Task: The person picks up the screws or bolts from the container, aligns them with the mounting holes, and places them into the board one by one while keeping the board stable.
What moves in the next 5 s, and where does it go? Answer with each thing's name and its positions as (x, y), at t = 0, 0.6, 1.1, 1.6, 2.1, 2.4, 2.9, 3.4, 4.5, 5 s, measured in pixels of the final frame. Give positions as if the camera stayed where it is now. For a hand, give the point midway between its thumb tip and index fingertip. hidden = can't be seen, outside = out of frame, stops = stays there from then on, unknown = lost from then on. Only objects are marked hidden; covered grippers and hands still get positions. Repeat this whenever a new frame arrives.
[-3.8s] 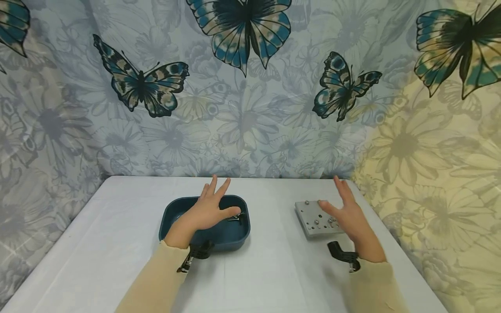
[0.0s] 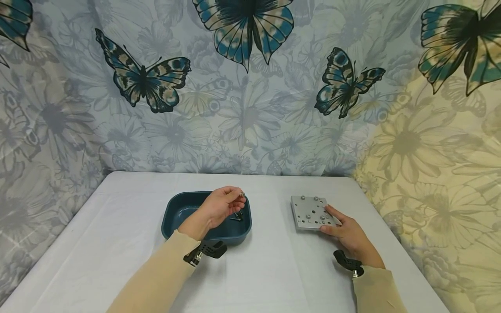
silver bolt: (242, 196) (255, 197) (291, 202) (309, 209) stops
left hand: (249, 193) (264, 196) (299, 205) (318, 207) (321, 208) (323, 209) (318, 199) (272, 185) (248, 221) (247, 224)

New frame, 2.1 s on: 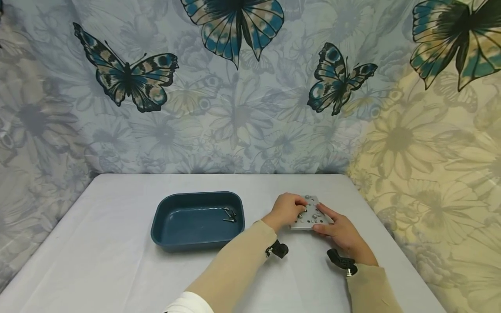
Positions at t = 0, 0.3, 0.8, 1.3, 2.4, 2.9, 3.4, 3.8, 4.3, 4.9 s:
dark-headed bolt: hidden hidden hidden hidden hidden hidden (231, 219) (234, 211) (237, 208) (269, 198)
left hand: (315, 207) (317, 208) (312, 198) (264, 185) (241, 222) (240, 225) (240, 225) (243, 213) (244, 210) (276, 195)

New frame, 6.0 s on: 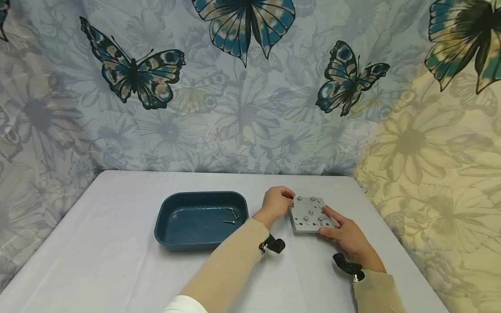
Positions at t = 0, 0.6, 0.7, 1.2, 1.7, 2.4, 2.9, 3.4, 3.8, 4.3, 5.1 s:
thin silver screw: (229, 222) (229, 222) (229, 222) (229, 222) hidden hidden hidden (223, 217) (228, 211) (234, 205) (294, 209)
left hand: (301, 199) (303, 201) (303, 201) (302, 195) (266, 194) (240, 220) (237, 218) (230, 217) (234, 213) (243, 205) (302, 209)

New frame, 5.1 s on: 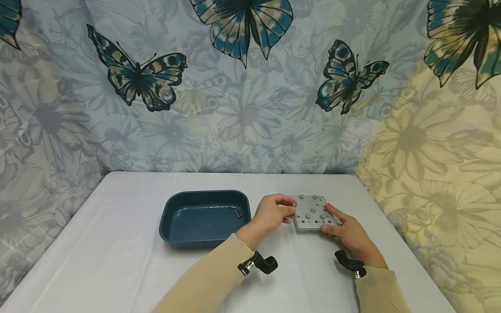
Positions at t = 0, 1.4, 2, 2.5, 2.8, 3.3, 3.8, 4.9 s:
left hand: (303, 206) (308, 211) (294, 202) (248, 210) (242, 215) (244, 217) (244, 222) (245, 222)

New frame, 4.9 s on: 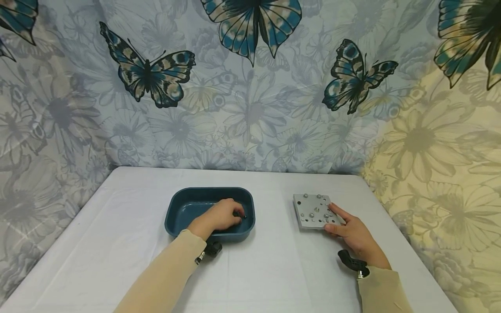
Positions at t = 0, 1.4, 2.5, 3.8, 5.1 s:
small silver screw: (240, 216) (277, 202) (305, 211) (307, 220) (307, 220)
left hand: (250, 219) (286, 198) (317, 210) (296, 199) (254, 220)

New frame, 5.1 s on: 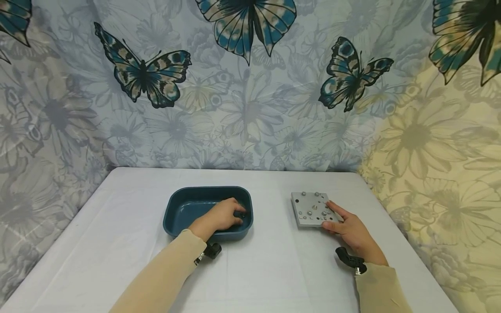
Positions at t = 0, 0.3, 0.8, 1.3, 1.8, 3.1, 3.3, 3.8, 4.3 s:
small metal screw: hidden (242, 218) (239, 217) (245, 208) (239, 195) (318, 211) stops
left hand: (252, 219) (251, 221) (249, 221) (252, 210) (246, 193) (327, 211) stops

